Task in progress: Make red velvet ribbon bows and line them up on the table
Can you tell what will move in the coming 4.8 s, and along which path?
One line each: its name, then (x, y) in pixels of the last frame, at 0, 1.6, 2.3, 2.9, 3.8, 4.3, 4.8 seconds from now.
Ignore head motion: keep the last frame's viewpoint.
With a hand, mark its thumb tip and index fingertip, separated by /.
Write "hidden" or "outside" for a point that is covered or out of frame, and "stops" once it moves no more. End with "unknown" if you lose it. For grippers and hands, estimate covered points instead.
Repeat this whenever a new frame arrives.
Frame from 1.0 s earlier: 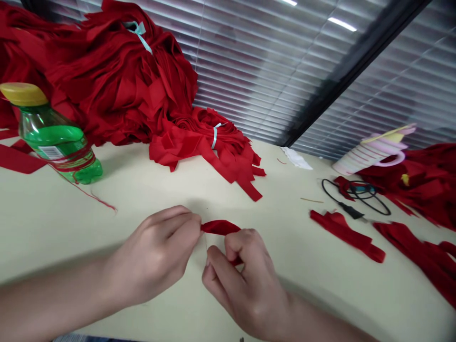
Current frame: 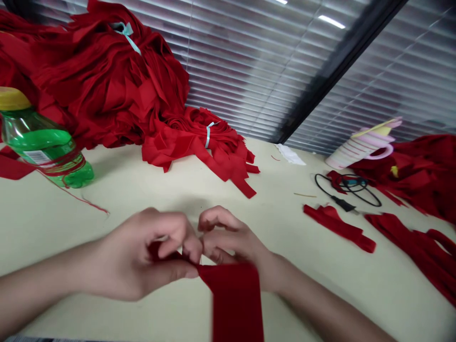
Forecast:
red velvet ribbon bow: (199, 271) (209, 299) (199, 230) (201, 235) (204, 245) (198, 232) (199, 240)
left hand: (191, 259)/(161, 256) (202, 293)/(186, 264) (202, 227)/(192, 226) (204, 234)/(201, 231) (207, 246)/(208, 247) (203, 228)/(194, 230) (205, 240)/(199, 235)

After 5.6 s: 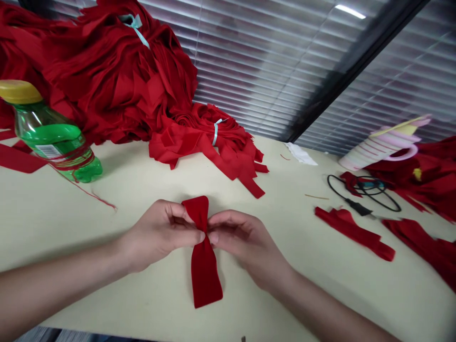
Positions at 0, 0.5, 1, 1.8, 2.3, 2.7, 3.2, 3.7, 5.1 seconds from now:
red velvet ribbon bow: (205, 236) (207, 243) (209, 239) (186, 218) (204, 201) (206, 203) (207, 202) (197, 194) (198, 191)
right hand: (207, 237)/(210, 226) (207, 246)/(207, 233) (211, 239)/(216, 223) (226, 213)/(240, 198) (243, 196)/(238, 196) (222, 212)/(214, 207) (216, 200)/(209, 199) (208, 195)/(205, 199) (194, 193)/(198, 191)

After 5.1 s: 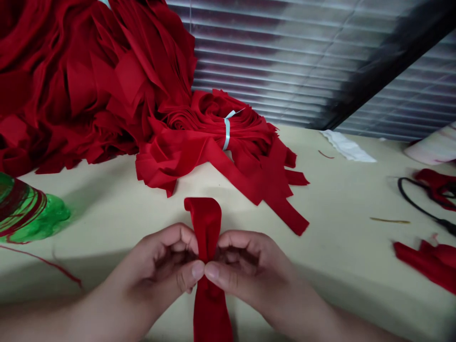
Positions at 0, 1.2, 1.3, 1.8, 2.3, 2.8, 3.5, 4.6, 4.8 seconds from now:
red velvet ribbon bow: (205, 269) (207, 283) (206, 269) (203, 260) (201, 272) (205, 259) (201, 263) (195, 236) (183, 227)
left hand: (208, 260)/(206, 267) (207, 272)/(227, 256) (210, 266)/(226, 261) (206, 247)/(204, 251) (211, 267)/(213, 255) (210, 254)/(207, 256) (209, 266)/(202, 250) (196, 234)/(187, 224) (186, 222)/(179, 209)
right hand: (196, 284)/(204, 266) (204, 286)/(205, 276) (202, 269)/(207, 268) (201, 267)/(205, 250) (191, 288)/(200, 267) (198, 263)/(205, 252) (202, 273)/(204, 254) (212, 250)/(207, 248) (216, 252)/(216, 260)

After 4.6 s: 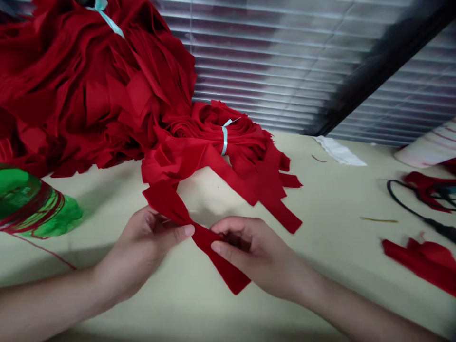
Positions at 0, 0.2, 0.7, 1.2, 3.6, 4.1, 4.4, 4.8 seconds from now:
red velvet ribbon bow: (196, 231) (185, 223) (212, 258) (210, 257) (206, 258) (204, 260) (202, 260) (202, 265)
left hand: (197, 228)/(189, 220) (188, 217)/(182, 207) (176, 220)/(169, 207) (195, 266)/(204, 269) unknown
right hand: (211, 244)/(207, 243) (215, 246)/(215, 253) (261, 259)/(261, 257) (225, 267)/(222, 272) (228, 257)/(229, 269) (263, 274)/(257, 277) (285, 281)/(286, 280) (209, 259)/(204, 270)

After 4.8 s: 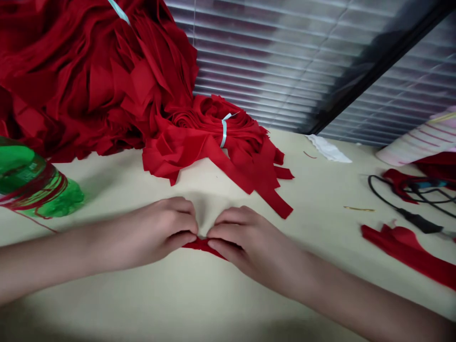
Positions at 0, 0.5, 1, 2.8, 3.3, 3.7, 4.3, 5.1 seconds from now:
red velvet ribbon bow: (202, 244) (202, 252) (200, 248) (214, 248) (214, 242) (214, 245) (213, 243) (206, 217)
left hand: (193, 231)/(197, 243) (192, 245)/(198, 254) (152, 231)/(158, 237) unknown
right hand: (208, 239)/(204, 249) (216, 248)/(216, 255) (239, 244)/(236, 255) (271, 252)/(261, 251) (230, 241)/(221, 253) (237, 242)/(222, 254) (254, 230)/(247, 235) (239, 250)/(239, 191)

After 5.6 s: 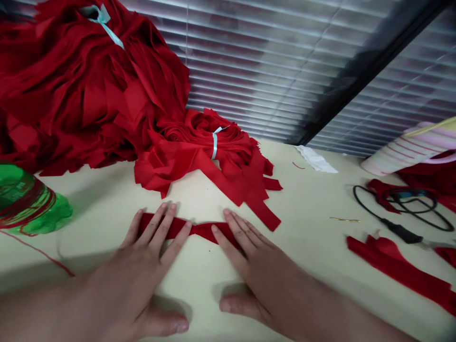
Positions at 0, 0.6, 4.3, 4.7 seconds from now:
red velvet ribbon bow: (195, 229) (191, 230) (193, 243) (193, 243)
red velvet ribbon strip: hidden hidden outside (209, 329)
left hand: (186, 314)/(194, 227) outside/(204, 252) outside outside/(200, 320)
right hand: (217, 308)/(215, 232) (255, 197)/(246, 194) (285, 326)/(272, 288) (241, 315)/(232, 290)

